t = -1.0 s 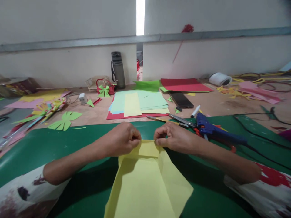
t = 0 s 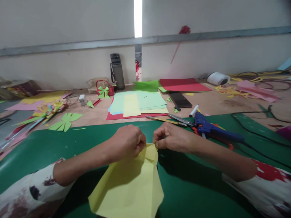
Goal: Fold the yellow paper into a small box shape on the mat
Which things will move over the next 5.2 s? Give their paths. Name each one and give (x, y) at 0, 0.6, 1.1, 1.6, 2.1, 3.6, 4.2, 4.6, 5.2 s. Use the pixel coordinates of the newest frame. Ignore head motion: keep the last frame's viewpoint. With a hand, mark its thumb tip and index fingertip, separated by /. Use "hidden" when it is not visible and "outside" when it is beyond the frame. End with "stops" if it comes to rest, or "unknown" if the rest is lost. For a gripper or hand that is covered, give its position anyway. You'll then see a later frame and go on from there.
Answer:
creased yellow paper sheet: (132, 185) (138, 186) (146, 183) (154, 180) (155, 177) (155, 168) (146, 140) (145, 136) (147, 138)
left hand: (136, 147)/(136, 151) (141, 144)/(139, 151) (142, 144)/(144, 148) (139, 142)/(140, 145) (134, 139)/(137, 142) (141, 135)/(138, 140) (133, 132)/(138, 137) (127, 140)/(136, 138) (139, 146)/(145, 149)
right hand: (160, 147)/(159, 150) (150, 143)/(154, 148) (152, 142)/(161, 145) (160, 140)/(169, 143) (160, 139)/(169, 145) (154, 129)/(156, 133) (152, 152)/(145, 139) (156, 149)/(158, 155) (158, 149)/(156, 156)

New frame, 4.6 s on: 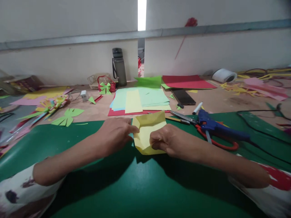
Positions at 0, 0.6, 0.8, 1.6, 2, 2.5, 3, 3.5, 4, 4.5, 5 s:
creased yellow paper sheet: (148, 132) (149, 134) (149, 135) (149, 137) (151, 132) (158, 128) (158, 129) (155, 133) (148, 154) (151, 159) (141, 154)
left hand: (129, 136)/(138, 134) (141, 142)/(147, 145) (144, 148)/(146, 150) unknown
right hand: (158, 145)/(160, 152) (161, 146)/(158, 152) (159, 146)/(160, 151) (157, 146)/(160, 149) (160, 149)/(158, 151) (163, 150)/(158, 155) (159, 155)/(150, 157) (156, 165)/(140, 145) (147, 139)/(144, 138) (155, 133)/(155, 132) (159, 136)/(166, 140)

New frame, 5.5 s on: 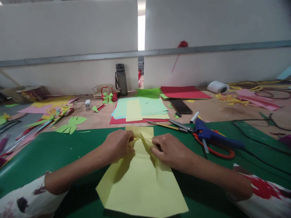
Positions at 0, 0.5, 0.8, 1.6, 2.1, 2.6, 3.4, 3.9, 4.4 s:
creased yellow paper sheet: (141, 176) (140, 181) (136, 179) (138, 178) (137, 178) (142, 175) (146, 173) (144, 175) (142, 178)
left hand: (132, 149)/(130, 145) (126, 147)/(123, 148) (138, 148)/(133, 154) (131, 143)/(131, 144) (130, 148)/(129, 151) (135, 140)/(132, 149) (128, 155)/(130, 166) (130, 148)/(122, 158) (136, 139)/(124, 157)
right hand: (156, 148)/(163, 151) (155, 150)/(165, 151) (146, 138)/(150, 146) (144, 150)/(141, 151) (143, 146)/(141, 149) (145, 147)/(141, 152) (144, 152)/(139, 154) (140, 152)/(137, 156) (141, 148)/(140, 152)

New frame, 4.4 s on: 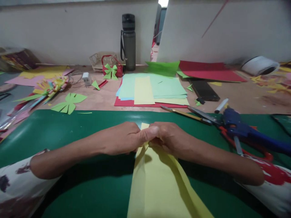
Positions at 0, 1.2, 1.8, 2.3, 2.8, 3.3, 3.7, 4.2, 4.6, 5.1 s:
creased yellow paper sheet: (159, 180) (149, 186) (149, 182) (150, 180) (152, 175) (153, 170) (157, 168) (151, 161) (162, 180) (161, 180)
right hand: (155, 140)/(152, 144) (153, 141)/(150, 143) (151, 140)/(151, 141) (146, 145)/(149, 138) (142, 148)/(144, 132) (136, 152)/(139, 127) (148, 142)/(146, 121) (153, 137)/(147, 121) (151, 139)/(146, 121) (157, 132)/(152, 119)

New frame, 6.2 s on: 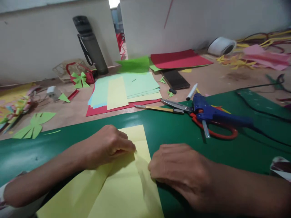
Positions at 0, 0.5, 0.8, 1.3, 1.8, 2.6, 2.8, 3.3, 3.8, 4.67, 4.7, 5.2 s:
creased yellow paper sheet: (118, 182) (118, 182) (118, 182) (115, 186) (115, 186) (116, 184) (118, 183) (117, 187) (130, 197) (133, 186) (133, 186) (124, 178)
left hand: (130, 147)/(137, 155) (120, 151)/(137, 159) (124, 156)/(133, 167) (127, 155)/(129, 163) (126, 154)/(127, 164) (127, 152)/(131, 161) (128, 151)/(133, 161) (131, 150)/(137, 159) (129, 148)/(133, 154) (131, 146)/(133, 150) stops
right hand: (162, 177)/(156, 188) (149, 150)/(149, 152) (147, 168)/(154, 158) (150, 154)/(147, 151) (149, 145)/(149, 150) (149, 155)/(146, 151) (148, 154)/(146, 150) (148, 160)/(146, 151) (145, 154)/(145, 152) (149, 161)/(151, 154) (150, 161)/(152, 154) (124, 149)/(144, 153)

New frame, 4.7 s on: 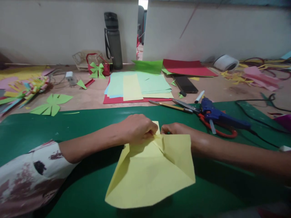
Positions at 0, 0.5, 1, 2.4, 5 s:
creased yellow paper sheet: (150, 167) (145, 158) (144, 157) (150, 161) (156, 169)
left hand: (149, 134)/(149, 138) (150, 134)/(150, 139) (152, 135)/(149, 134) (154, 141)/(149, 135) (157, 141)/(153, 140)
right hand: (166, 148)/(167, 142) (151, 130)/(164, 138) (153, 139)/(158, 138) (159, 143)/(158, 139) (168, 149)/(170, 149)

